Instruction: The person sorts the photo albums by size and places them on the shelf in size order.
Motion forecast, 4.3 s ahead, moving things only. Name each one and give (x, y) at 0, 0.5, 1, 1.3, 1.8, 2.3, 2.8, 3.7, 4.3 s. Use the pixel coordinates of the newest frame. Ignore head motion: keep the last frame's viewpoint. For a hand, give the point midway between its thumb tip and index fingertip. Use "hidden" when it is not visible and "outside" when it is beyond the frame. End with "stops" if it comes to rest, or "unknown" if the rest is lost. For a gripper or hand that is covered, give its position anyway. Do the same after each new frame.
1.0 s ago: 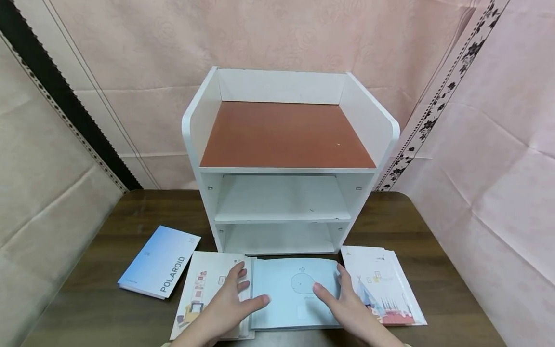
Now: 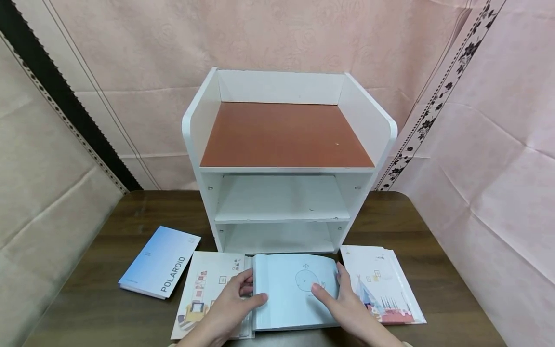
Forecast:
light blue whale photo album: (296, 291) (293, 288) (289, 287) (288, 286) (285, 284) (281, 281) (281, 279) (295, 244) (286, 233)
left hand: (260, 282) (258, 284) (251, 286) (250, 284) (246, 281) (239, 279) (238, 276) (247, 261) (237, 249)
right hand: (326, 274) (324, 274) (325, 271) (326, 270) (326, 270) (318, 273) (314, 285) (331, 248) (330, 244)

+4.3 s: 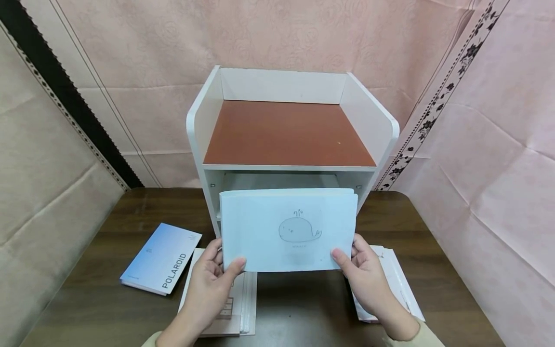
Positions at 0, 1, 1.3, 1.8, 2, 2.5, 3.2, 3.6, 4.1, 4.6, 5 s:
light blue whale photo album: (288, 230) (293, 181) (293, 177) (292, 170) (289, 167) (290, 160) (289, 148) (289, 142) stops
left hand: (238, 246) (228, 202) (229, 201) (230, 196) (230, 190) (229, 176) (235, 163) (237, 157) (235, 156) (228, 208) (216, 242)
right hand: (331, 242) (353, 195) (354, 191) (355, 183) (353, 178) (352, 174) (346, 162) (344, 155) (345, 156) (326, 208) (304, 235)

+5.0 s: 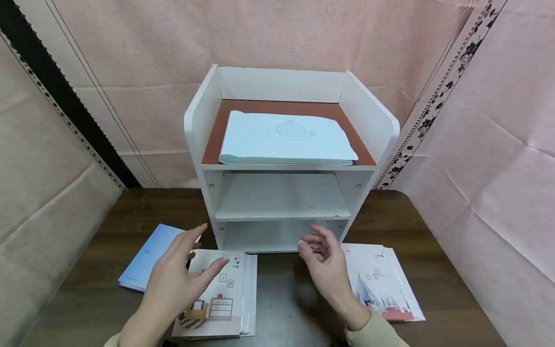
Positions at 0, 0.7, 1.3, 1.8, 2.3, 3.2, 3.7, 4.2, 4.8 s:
photo album with living room illustration: (219, 293) (219, 293) (220, 291) (223, 291) (227, 297) (256, 282) (274, 263) (274, 260) (269, 243)
left hand: (215, 243) (202, 263) (200, 270) (203, 278) (205, 294) (233, 281) (253, 272) (254, 271) (246, 254)
right hand: (304, 235) (283, 260) (267, 279) (257, 284) (254, 290) (276, 270) (293, 253) (296, 251) (290, 261)

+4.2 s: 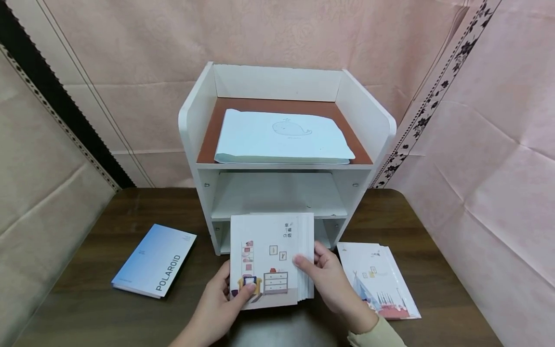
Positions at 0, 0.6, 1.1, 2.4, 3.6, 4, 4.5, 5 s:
photo album with living room illustration: (271, 260) (265, 243) (268, 229) (254, 211) (251, 204) (249, 201) (248, 195) (248, 194)
left hand: (251, 271) (242, 254) (240, 252) (228, 238) (225, 228) (223, 224) (226, 217) (227, 218)
right hand: (293, 251) (287, 261) (288, 250) (277, 232) (275, 231) (269, 229) (266, 223) (264, 220)

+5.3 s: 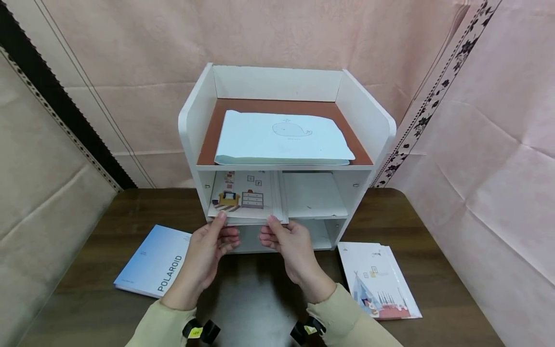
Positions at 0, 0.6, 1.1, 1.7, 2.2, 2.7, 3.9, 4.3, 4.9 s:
photo album with tent illustration: (378, 280) (378, 280) (378, 280) (378, 280) (378, 280) (378, 280) (369, 285) stops
left hand: (227, 220) (232, 231) (248, 244) (267, 257) (288, 270) (319, 283) (345, 304) (345, 305) (342, 308)
right hand: (265, 221) (280, 232) (304, 245) (335, 257) (363, 267) (388, 273) (390, 291) stops

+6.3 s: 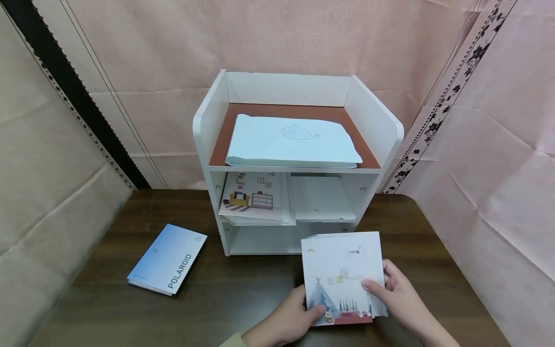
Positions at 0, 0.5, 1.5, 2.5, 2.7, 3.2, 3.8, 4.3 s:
photo album with tent illustration: (343, 278) (329, 270) (323, 246) (318, 215) (319, 214) (320, 215) (319, 206) (318, 204)
left hand: (326, 297) (315, 290) (305, 267) (303, 240) (303, 240) (304, 239) (304, 231) (302, 229)
right hand: (363, 274) (350, 264) (347, 265) (341, 236) (341, 234) (341, 236) (340, 227) (339, 232)

